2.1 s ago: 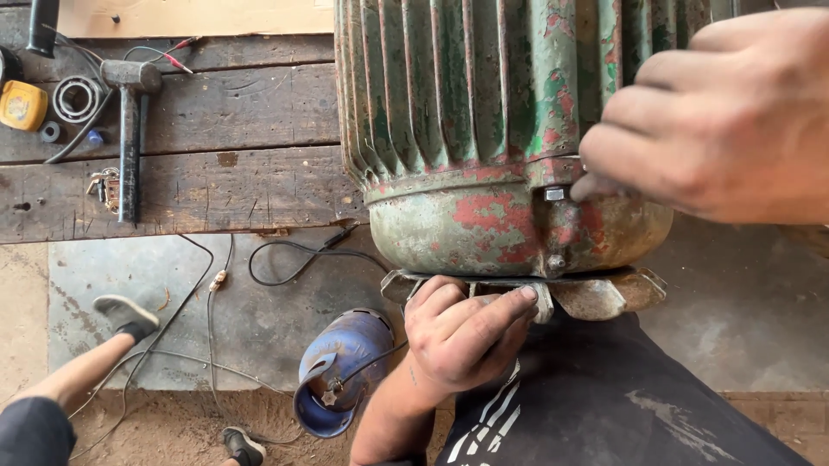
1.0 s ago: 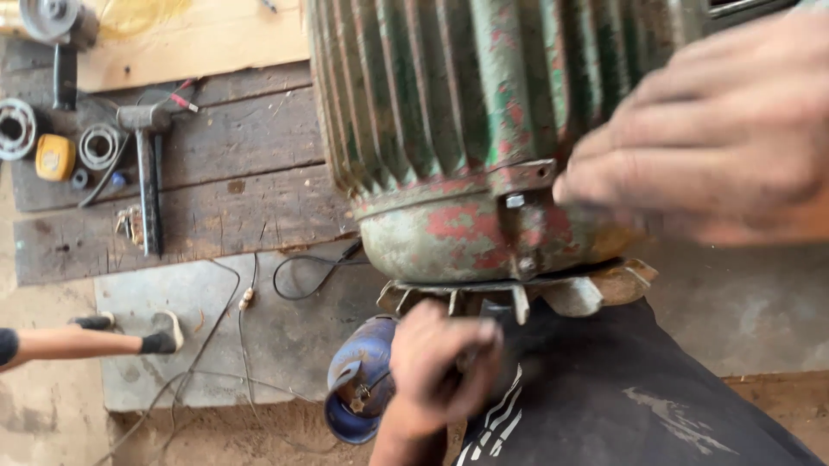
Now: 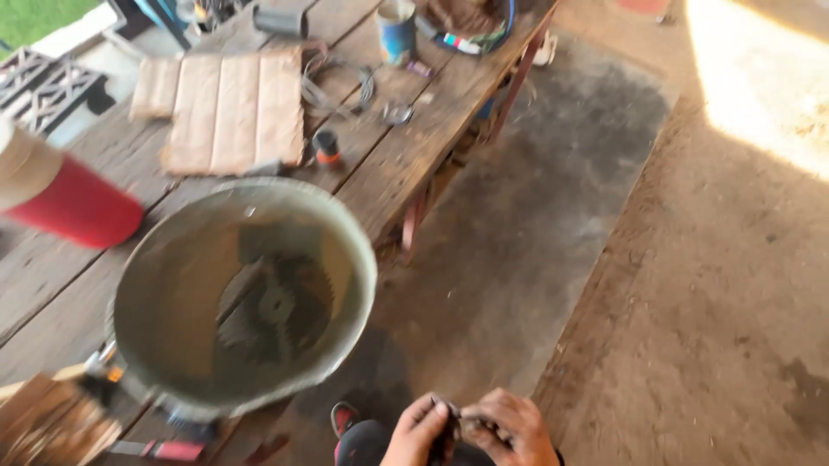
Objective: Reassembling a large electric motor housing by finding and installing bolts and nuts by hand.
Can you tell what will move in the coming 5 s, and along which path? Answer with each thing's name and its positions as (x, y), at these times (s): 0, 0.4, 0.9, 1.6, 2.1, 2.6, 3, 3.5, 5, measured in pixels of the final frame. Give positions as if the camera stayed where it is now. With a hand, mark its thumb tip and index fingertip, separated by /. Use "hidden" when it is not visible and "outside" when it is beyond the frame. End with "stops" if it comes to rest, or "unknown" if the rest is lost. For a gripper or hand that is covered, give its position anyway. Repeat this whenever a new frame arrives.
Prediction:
left hand: (448, 403)/(454, 417) (527, 222)/(527, 217) (592, 49)/(592, 54) outside outside outside outside outside outside
right hand: (469, 427)/(464, 417) (553, 260)/(543, 247) unknown

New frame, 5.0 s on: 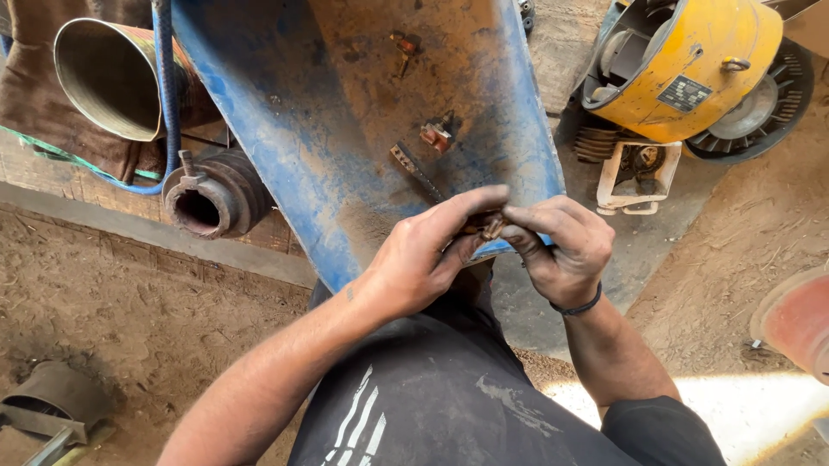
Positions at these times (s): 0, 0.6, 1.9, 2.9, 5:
small metal bolt: (492, 225) (478, 224) (262, 256) (97, 326) hidden
left hand: (479, 229)/(501, 184) (472, 230)/(482, 209) (170, 348)/(177, 321) (111, 335)/(102, 322) outside
right hand: (501, 227)/(506, 209) (482, 219)/(489, 209) (323, 207)/(311, 191) (85, 342)/(92, 322) unknown

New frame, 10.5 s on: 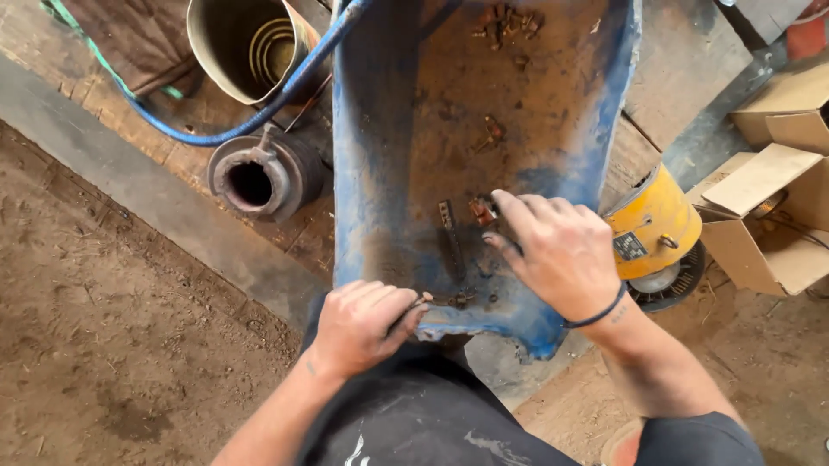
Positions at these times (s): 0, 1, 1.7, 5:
small metal bolt: (424, 299) (415, 289) (414, 286) hidden
left hand: (422, 307)/(412, 306) (414, 294)/(389, 308) (412, 292)/(390, 303) unknown
right hand: (495, 238)/(498, 197) (532, 72)/(506, 10) (534, 67)/(509, 30) outside

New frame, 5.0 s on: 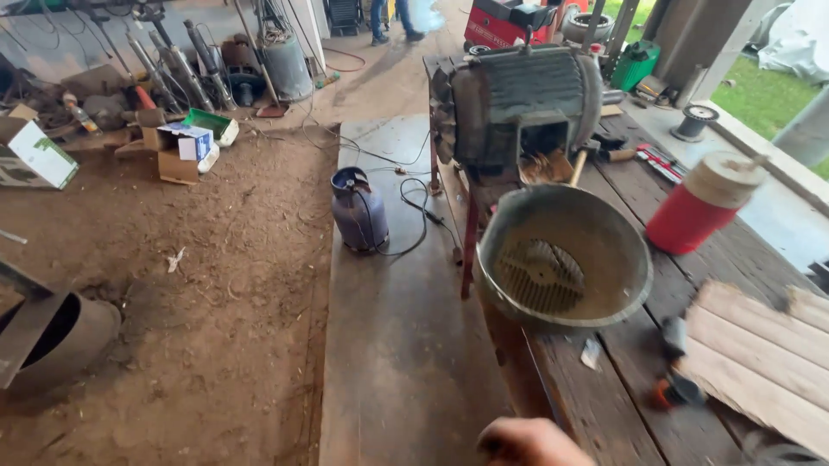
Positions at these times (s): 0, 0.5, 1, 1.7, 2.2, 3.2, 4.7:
small metal bolt: hidden hidden (446, 169) (421, 107) (416, 99) (418, 105) (449, 213)
right hand: outside/(486, 460) (407, 275)/(417, 283) (445, 147)/(447, 153) (422, 103)/(422, 111) (412, 96)/(417, 98) (415, 98)/(422, 99) (446, 216)/(451, 219)

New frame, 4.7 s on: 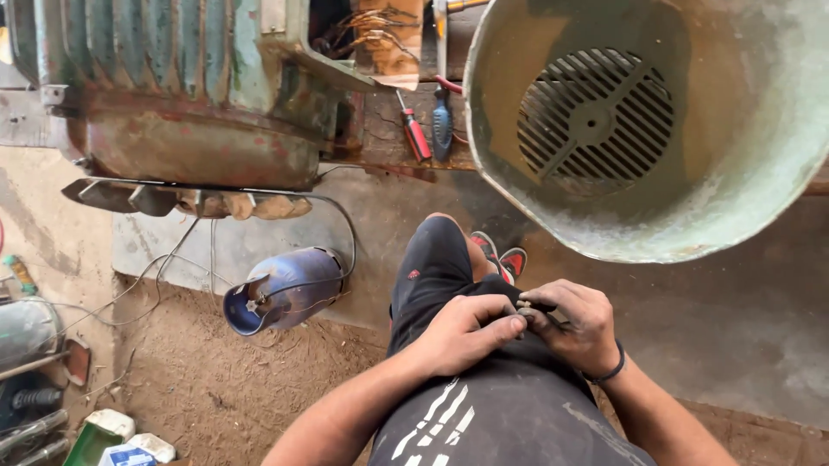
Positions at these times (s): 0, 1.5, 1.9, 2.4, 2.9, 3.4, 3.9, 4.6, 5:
small metal bolt: (522, 306) (483, 85) (384, 73) (364, 63) (362, 65) (360, 62) (361, 56) (364, 57) outside
handful of small bolts and nuts: hidden hidden hidden (189, 122) hidden hidden hidden hidden (223, 103)
left hand: (524, 320)/(517, 332) (256, 137)/(281, 163) (197, 95)/(216, 110) (212, 104)/(224, 112) (210, 105)/(224, 113) (217, 108)/(225, 115) (223, 115)/(230, 124) (230, 101)/(239, 113) (229, 94)/(239, 106)
right hand: (522, 310)/(525, 298) (488, 85)/(492, 79) (387, 80)/(390, 65) (365, 73)/(366, 56) (364, 73)/(366, 58) (362, 63)/(366, 57) (358, 50)/(369, 57) (364, 44)/(370, 65) outside

